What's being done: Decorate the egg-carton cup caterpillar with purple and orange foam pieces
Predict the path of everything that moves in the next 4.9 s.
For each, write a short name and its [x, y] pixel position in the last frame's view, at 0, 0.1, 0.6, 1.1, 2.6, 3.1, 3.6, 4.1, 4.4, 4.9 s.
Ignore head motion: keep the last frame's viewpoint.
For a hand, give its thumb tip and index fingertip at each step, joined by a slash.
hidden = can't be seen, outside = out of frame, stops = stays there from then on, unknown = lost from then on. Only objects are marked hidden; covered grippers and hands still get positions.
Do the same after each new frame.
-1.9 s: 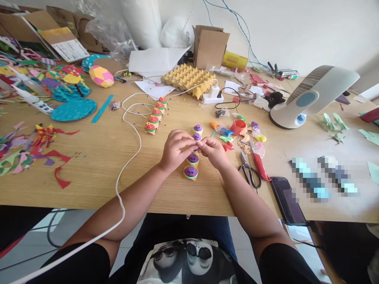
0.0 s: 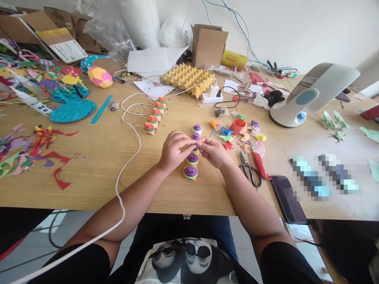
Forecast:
left hand: [195, 145]/[196, 143] [195, 145]/[196, 143] [194, 147]/[194, 147] [188, 137]/[190, 136] [190, 137]/[188, 138] [189, 136]/[188, 139] [188, 135]/[189, 140] [187, 135]/[187, 142] [188, 136]/[186, 138] [189, 137]/[188, 138]
right hand: [197, 143]/[199, 145] [197, 143]/[199, 145] [197, 144]/[199, 147] [206, 134]/[207, 143] [203, 140]/[208, 144] [205, 137]/[211, 146] [203, 143]/[205, 148] [205, 137]/[211, 148] [204, 140]/[207, 144] [204, 141]/[205, 144]

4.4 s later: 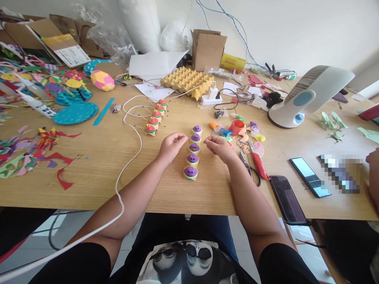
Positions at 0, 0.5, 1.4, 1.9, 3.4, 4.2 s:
left hand: [188, 137]/[186, 139] [189, 138]/[188, 139] [190, 140]/[190, 140] [192, 140]/[191, 140] [194, 144]/[192, 143] [192, 143]/[190, 143]
right hand: [204, 141]/[206, 145] [204, 142]/[205, 145] [205, 142]/[204, 141] [203, 139]/[204, 144] [198, 135]/[198, 140] [199, 136]/[199, 140]

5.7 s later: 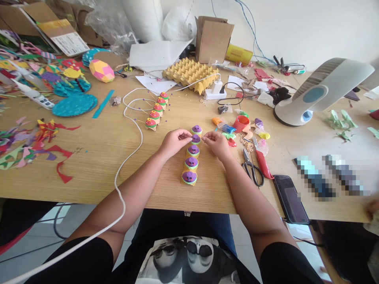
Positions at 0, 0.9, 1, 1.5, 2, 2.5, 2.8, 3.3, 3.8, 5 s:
right hand: [201, 137]/[204, 139] [199, 136]/[202, 139] [199, 136]/[202, 140] [196, 141]/[200, 142] [195, 140]/[200, 143] [193, 141]/[200, 143] [199, 136]/[201, 141] [197, 141]/[198, 136] stops

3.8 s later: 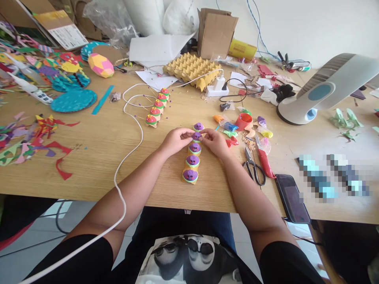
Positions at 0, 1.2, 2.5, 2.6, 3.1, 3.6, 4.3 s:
left hand: [192, 139]/[196, 133] [191, 139]/[196, 133] [196, 139]/[194, 134] [196, 139]/[193, 134] [193, 132]/[194, 131] [201, 143]/[204, 140] [199, 137]/[198, 136]
right hand: [198, 138]/[199, 133] [199, 139]/[197, 135] [202, 137]/[196, 135] [202, 137]/[196, 136] [229, 118]/[214, 121] [227, 119]/[204, 117] [202, 137]/[199, 138]

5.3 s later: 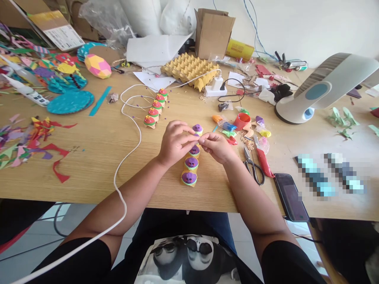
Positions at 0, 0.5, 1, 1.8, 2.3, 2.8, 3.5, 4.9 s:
egg-carton caterpillar with purple tops: [194, 153] [194, 153] [194, 153] [194, 153] [194, 153] [194, 153] [194, 153] [194, 164]
left hand: [197, 140]/[198, 140] [195, 139]/[195, 138] [194, 133]/[196, 133] [187, 129]/[189, 133] [191, 132]/[188, 129] [187, 127]/[189, 131] [190, 131]/[187, 130] [195, 140]/[193, 141]
right hand: [199, 139]/[200, 142] [200, 135]/[200, 139] [206, 130]/[205, 137] [213, 125]/[216, 138] [212, 130]/[211, 132] [213, 125]/[214, 136] [209, 131]/[207, 137] [203, 137]/[205, 140]

